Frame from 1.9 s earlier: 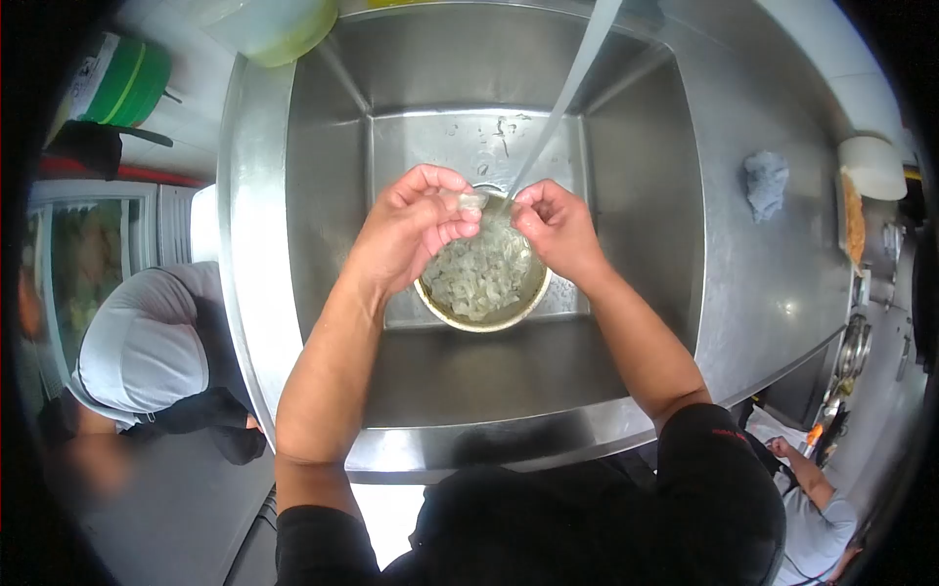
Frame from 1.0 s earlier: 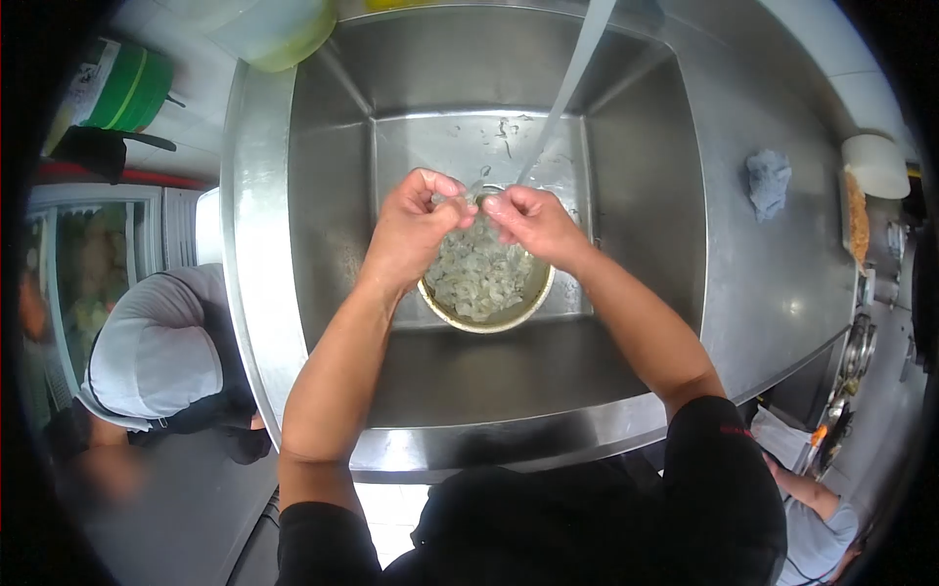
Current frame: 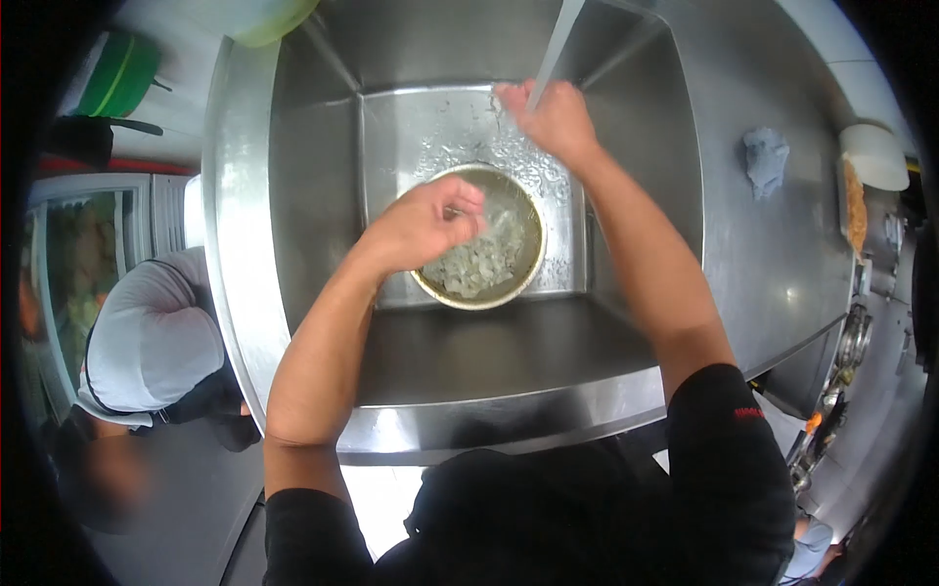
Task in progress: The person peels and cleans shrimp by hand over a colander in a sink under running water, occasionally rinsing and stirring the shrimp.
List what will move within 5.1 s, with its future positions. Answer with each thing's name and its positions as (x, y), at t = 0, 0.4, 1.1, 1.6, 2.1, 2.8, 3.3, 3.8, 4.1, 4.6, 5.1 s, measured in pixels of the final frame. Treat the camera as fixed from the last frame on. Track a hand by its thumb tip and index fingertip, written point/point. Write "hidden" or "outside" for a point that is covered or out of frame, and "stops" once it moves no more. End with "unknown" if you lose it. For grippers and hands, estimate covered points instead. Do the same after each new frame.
raw peeled shrimp: hidden hidden hidden hidden hidden (454, 196) (461, 183) (459, 178) (448, 172) (442, 166) (434, 165)
left hand: (466, 218)/(468, 204) (453, 210)/(442, 199) (435, 193)/(425, 187) (438, 191)/(426, 186) (436, 186)/(424, 183) (451, 211)/(451, 184) (454, 190)/(450, 170) (451, 188)/(453, 164) (443, 182)/(446, 159) (442, 174)/(442, 158) (432, 163)/(432, 149)
right hand: (512, 99)/(520, 96) (512, 253)/(497, 208) (439, 235)/(448, 216) (514, 236)/(512, 224) (485, 240)/(487, 232) (464, 196)/(462, 201) (486, 191)/(479, 195) (527, 155)/(525, 158) (495, 159)/(506, 147) (491, 115)/(486, 112) (436, 145)/(436, 144)

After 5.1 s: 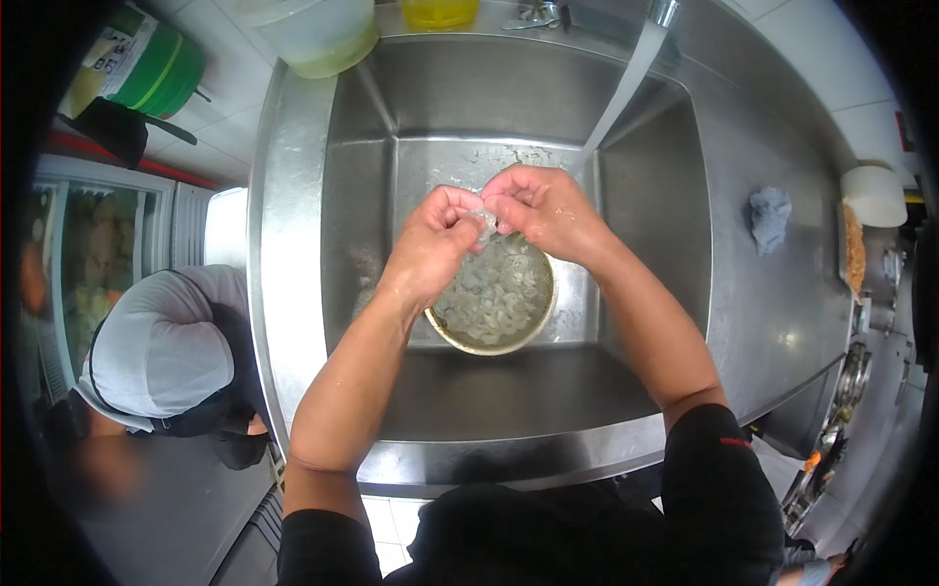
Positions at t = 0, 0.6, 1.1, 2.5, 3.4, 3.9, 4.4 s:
raw peeled shrimp: hidden hidden hidden hidden hidden (496, 286) (513, 244)
left hand: (482, 220)/(483, 207) (481, 214)/(479, 203) (467, 195)/(453, 188) (474, 251)/(459, 243) (477, 246)/(461, 242) (474, 249)/(464, 242) (507, 266)/(501, 242)
right hand: (489, 205)/(487, 203) (495, 204)/(488, 196) (469, 238)/(490, 221) (500, 328)/(491, 277) (514, 309)/(506, 297) (486, 295)/(495, 287) (515, 250)/(516, 250)

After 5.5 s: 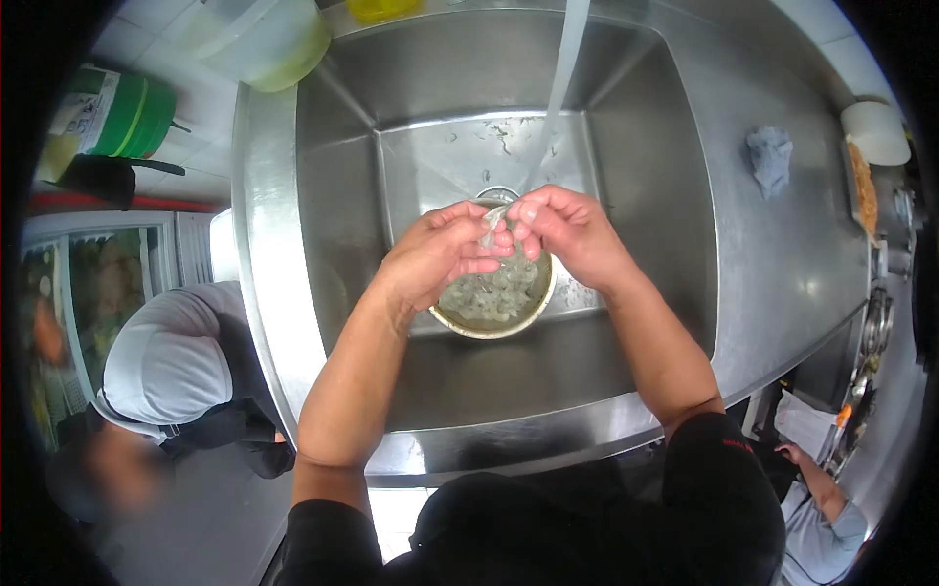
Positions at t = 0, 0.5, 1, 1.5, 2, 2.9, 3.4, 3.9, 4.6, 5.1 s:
left hand: (488, 219)/(500, 219) (482, 217)/(491, 214) (474, 245)/(459, 237) (466, 239)/(451, 233) (466, 235)/(452, 231) (467, 232)/(453, 231) (455, 212)/(443, 216) (452, 208)/(439, 210) (458, 208)/(442, 212) (454, 225)/(459, 222)
right hand: (522, 207)/(510, 214) (583, 166)/(592, 161) (531, 247)/(539, 222) (479, 258)/(479, 227) (501, 305)/(483, 274) (492, 258)/(485, 232) (478, 284)/(470, 267) (439, 282)/(431, 244) (504, 294)/(498, 281) (449, 267)/(444, 247)

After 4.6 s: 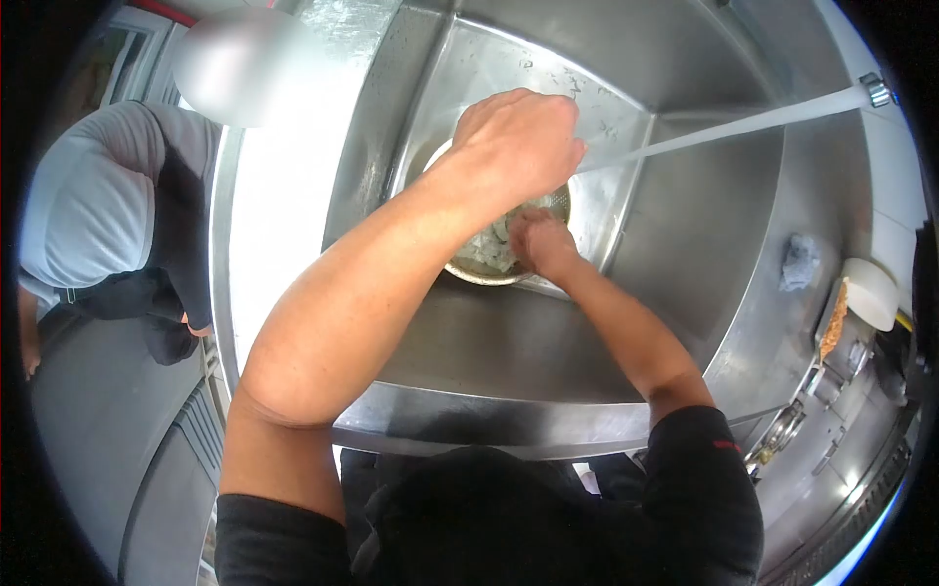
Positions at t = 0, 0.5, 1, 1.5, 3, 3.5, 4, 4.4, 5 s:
raw peeled shrimp: hidden hidden (612, 173) (605, 168) (572, 75) (642, 162) (630, 170) (642, 170) (635, 161)
left hand: (575, 144)/(545, 137) (552, 158)/(554, 158) (599, 168)/(565, 169) (604, 182)/(591, 186) (554, 84)/(546, 76) (614, 175)/(616, 169) (614, 175)/(616, 158) (622, 185)/(631, 164) (632, 172)/(632, 144)
right hand: (514, 248)/(511, 231) (466, 192)/(470, 169) (614, 174)/(601, 162) (599, 178)/(608, 139) (632, 175)/(616, 175) (619, 177)/(612, 154) (641, 181)/(637, 145) (632, 185)/(634, 144) (619, 194)/(647, 140)

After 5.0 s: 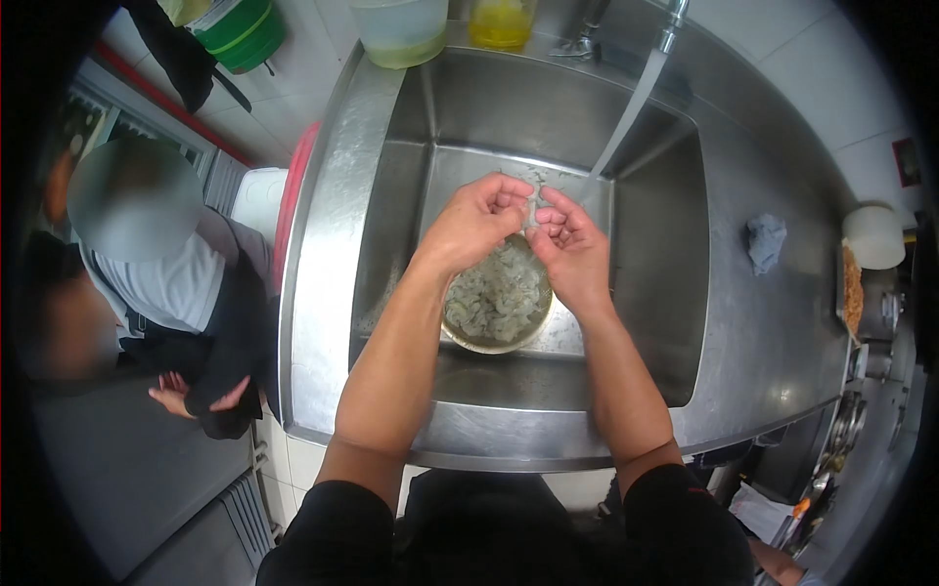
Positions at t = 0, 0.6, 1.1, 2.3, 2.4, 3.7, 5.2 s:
left hand: (524, 211)/(527, 196) (506, 207)/(513, 184) (519, 214)/(522, 194) (478, 245)/(482, 237) (475, 242)/(479, 235) (628, 239)/(625, 252) (403, 260)/(352, 203)
right hand: (531, 231)/(541, 191) (545, 222)/(547, 200) (551, 222)/(551, 215) (570, 206)/(570, 199) (564, 206)/(567, 201) (579, 106)/(550, 110) (579, 360)/(565, 342)

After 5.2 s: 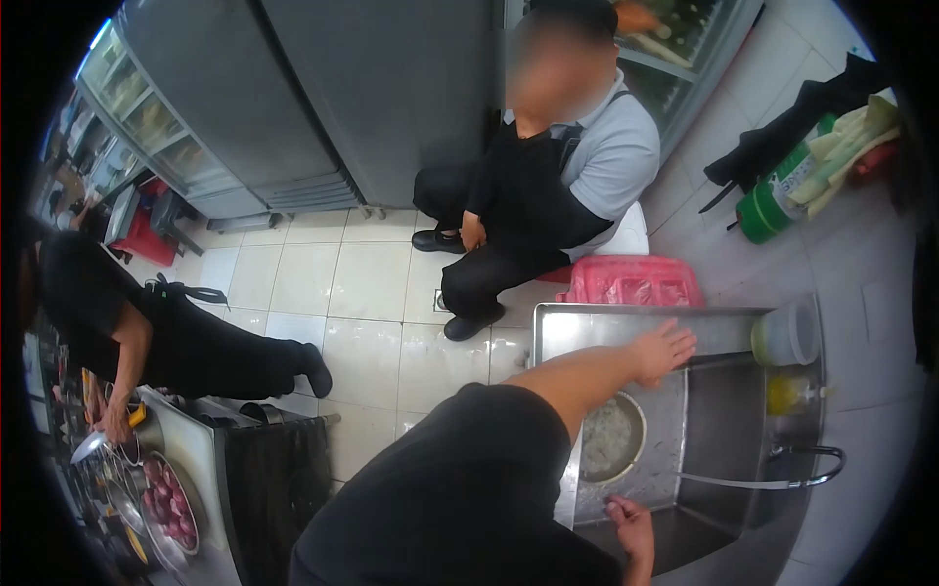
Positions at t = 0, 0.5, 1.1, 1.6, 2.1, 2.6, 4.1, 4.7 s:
left hand: (657, 384)/(690, 348) (670, 362)/(693, 349) (671, 362)/(693, 349) unknown
right hand: (609, 509)/(611, 498) (574, 531)/(562, 524) (628, 489)/(620, 489) (715, 462)/(715, 458) (690, 470)/(689, 461) (716, 474)/(715, 462) (585, 410)/(591, 408) (659, 449)/(658, 447)

